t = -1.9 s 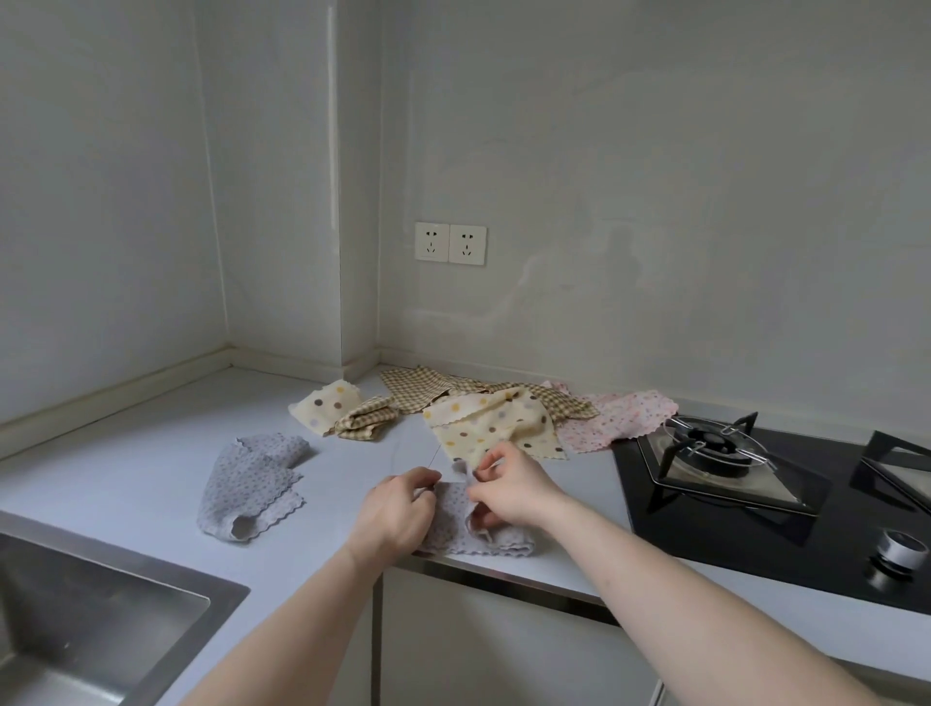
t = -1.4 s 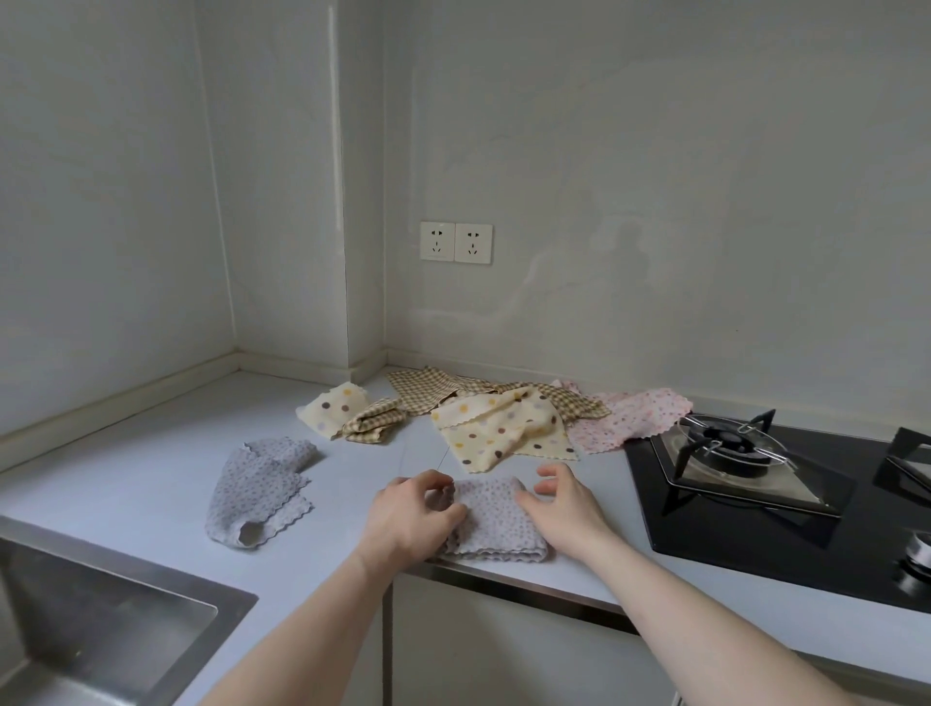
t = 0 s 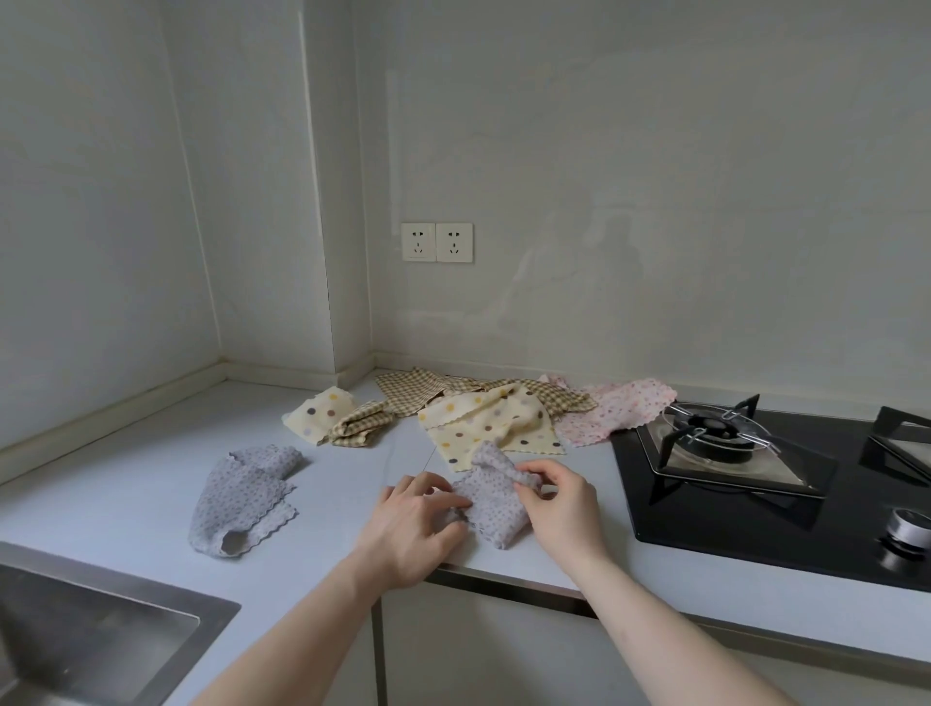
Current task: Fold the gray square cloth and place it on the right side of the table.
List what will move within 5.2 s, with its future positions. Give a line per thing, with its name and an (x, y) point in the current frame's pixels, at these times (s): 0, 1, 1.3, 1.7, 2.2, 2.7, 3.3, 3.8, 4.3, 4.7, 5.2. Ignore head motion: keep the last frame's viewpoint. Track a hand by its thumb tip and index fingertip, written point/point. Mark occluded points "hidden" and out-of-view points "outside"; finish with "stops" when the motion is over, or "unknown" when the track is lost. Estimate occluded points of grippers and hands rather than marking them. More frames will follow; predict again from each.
gray patterned cloth: (495, 498) (463, 506) (465, 503) (469, 508) (470, 512) (536, 411) outside outside outside outside outside
left hand: (463, 516)/(473, 497) (439, 510)/(462, 472) (449, 505)/(457, 504) (451, 501)/(452, 474) (450, 514)/(427, 518) (496, 420)/(486, 427) (875, 134)/(828, 137) outside outside outside outside
right hand: (520, 486)/(515, 476) (493, 521)/(475, 521) (494, 520)/(479, 524) (491, 516)/(482, 492) (493, 533)/(496, 521) (581, 438)/(577, 422) outside outside outside outside outside

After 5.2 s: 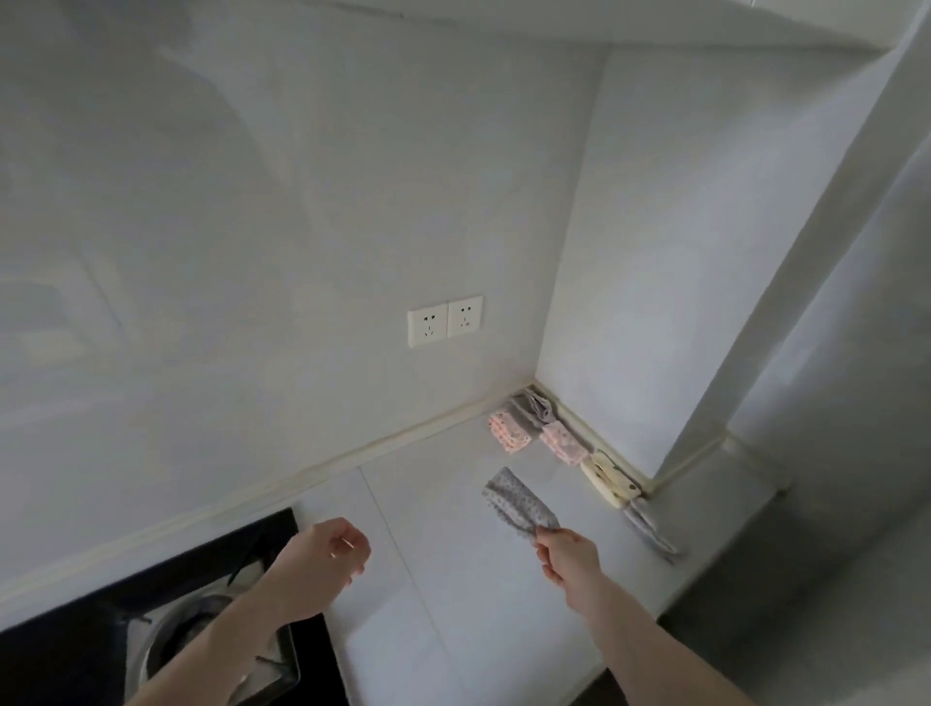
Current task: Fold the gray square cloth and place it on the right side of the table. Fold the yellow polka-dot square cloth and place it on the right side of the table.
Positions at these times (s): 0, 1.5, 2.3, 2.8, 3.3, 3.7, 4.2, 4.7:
gray patterned cloth: (521, 505) (551, 447) hidden hidden hidden hidden hidden hidden
left hand: (364, 548)/(366, 559) (405, 522)/(405, 523) outside unknown
right hand: (536, 542)/(533, 548) (504, 489)/(522, 492) outside unknown

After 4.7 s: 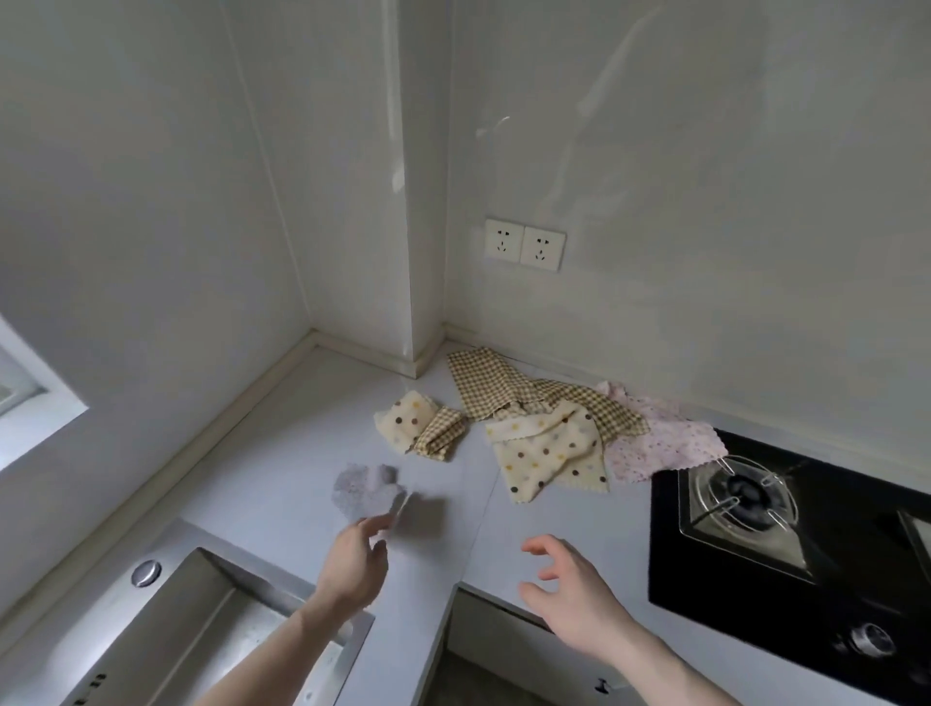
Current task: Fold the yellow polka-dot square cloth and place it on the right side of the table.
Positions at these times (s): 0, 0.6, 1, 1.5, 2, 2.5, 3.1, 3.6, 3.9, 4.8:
gray patterned cloth with red motifs: (368, 496) (513, 560) (499, 528) (525, 539) (587, 563) (563, 510) (595, 494) (572, 584) (569, 556) (570, 541)
left hand: (376, 543)/(392, 519) (508, 494)/(508, 496) (563, 496)/(566, 503) (588, 593)/(590, 553) (592, 588)/(568, 596) (634, 555)/(600, 548) (600, 522)/(585, 520) (546, 646)/(534, 633) (539, 582)/(527, 583) (525, 544)/(514, 546)
right hand: (522, 576)/(519, 545) (536, 519)/(536, 467) (546, 526)/(542, 500) (590, 583)/(599, 604) (633, 631)/(650, 600) (634, 573)/(646, 582) (723, 561)/(704, 549) (658, 665)/(658, 668) (651, 605)/(652, 603) (629, 574)/(637, 564)

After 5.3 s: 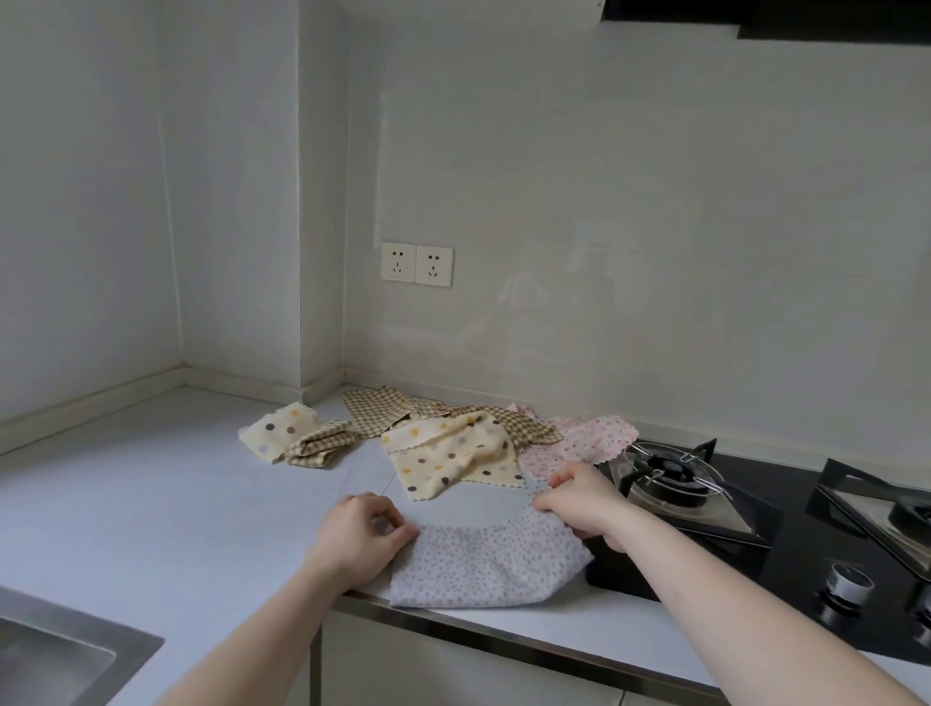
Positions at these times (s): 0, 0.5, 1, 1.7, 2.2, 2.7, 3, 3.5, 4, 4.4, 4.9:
gray patterned cloth with red motifs: (487, 562) (442, 567) (436, 566) (442, 562) (438, 537) (434, 531) (431, 532) (438, 533) (430, 540) (534, 417) (846, 306)
left hand: (417, 525)/(397, 535) (392, 517)/(399, 525) (404, 514)/(399, 517) (409, 541)/(406, 533) (404, 534)/(397, 535) (384, 521)/(409, 520) (415, 511)/(398, 529) (423, 528)/(404, 518) (419, 539)/(396, 527) (510, 389)/(488, 414) (806, 286)/(788, 284)
right hand: (537, 505)/(546, 489) (436, 512)/(442, 497) (460, 528)/(456, 516) (462, 544)/(481, 516) (461, 528)/(466, 519) (479, 540)/(463, 534) (461, 525)/(463, 548) (463, 554)/(469, 513) (461, 560)/(463, 547) (589, 437)/(580, 430) (920, 313)/(902, 327)

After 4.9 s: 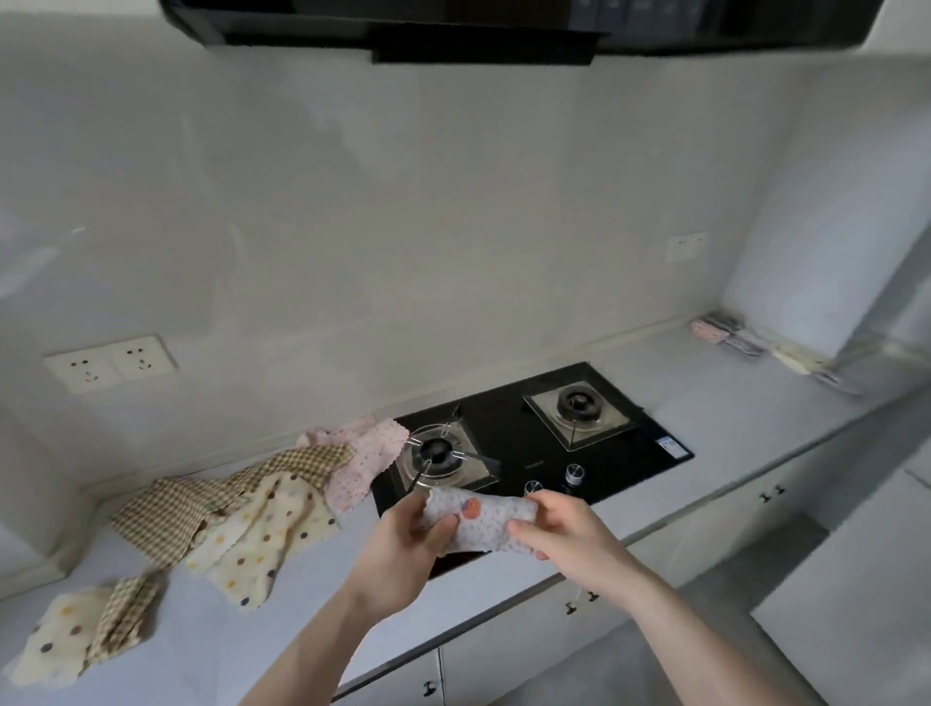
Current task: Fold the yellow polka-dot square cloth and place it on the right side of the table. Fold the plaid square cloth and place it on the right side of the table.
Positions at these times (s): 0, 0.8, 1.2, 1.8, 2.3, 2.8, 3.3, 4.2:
gray patterned cloth with red motifs: (480, 521) (800, 424) (819, 383) (822, 347) (824, 357) (803, 364) (800, 355) hidden
left hand: (460, 515)/(451, 519) (773, 409)/(758, 426) (787, 366)/(776, 384) (768, 321)/(765, 330) (745, 323)/(744, 323) (751, 334)/(749, 334) (746, 336)/(745, 336) (689, 416)/(682, 408)
right hand: (509, 522)/(508, 512) (832, 433)/(831, 444) (840, 397)/(841, 408) (841, 359)/(842, 362) (834, 375)/(831, 379) (811, 375)/(820, 385) (814, 362)/(811, 365) (693, 389)/(678, 375)

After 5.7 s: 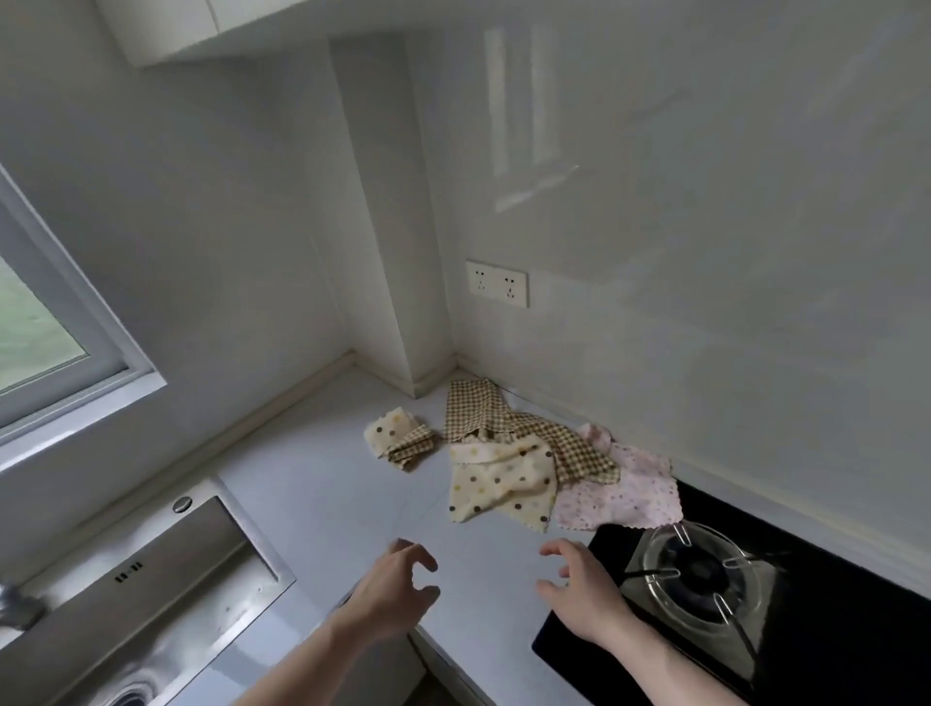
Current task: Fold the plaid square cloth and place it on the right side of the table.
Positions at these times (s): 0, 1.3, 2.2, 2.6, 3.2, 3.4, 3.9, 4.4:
yellow polka-dot cloth: (502, 479) (508, 474) (492, 542) (462, 568) (487, 566) (493, 553) (502, 529) (509, 526)
left hand: (438, 588)/(439, 571) (450, 544)/(461, 521) (404, 563)/(409, 557) (352, 553)/(355, 554) (405, 531)/(405, 527) (416, 510)/(416, 518) (429, 520)/(434, 517) (420, 542)/(433, 541)
right hand: (539, 579)/(538, 553) (509, 530)/(507, 530) (487, 605)/(475, 607) (460, 610)/(469, 644) (492, 578)/(486, 608) (506, 556)/(498, 572) (505, 567)/(502, 570) (505, 603)/(503, 597)

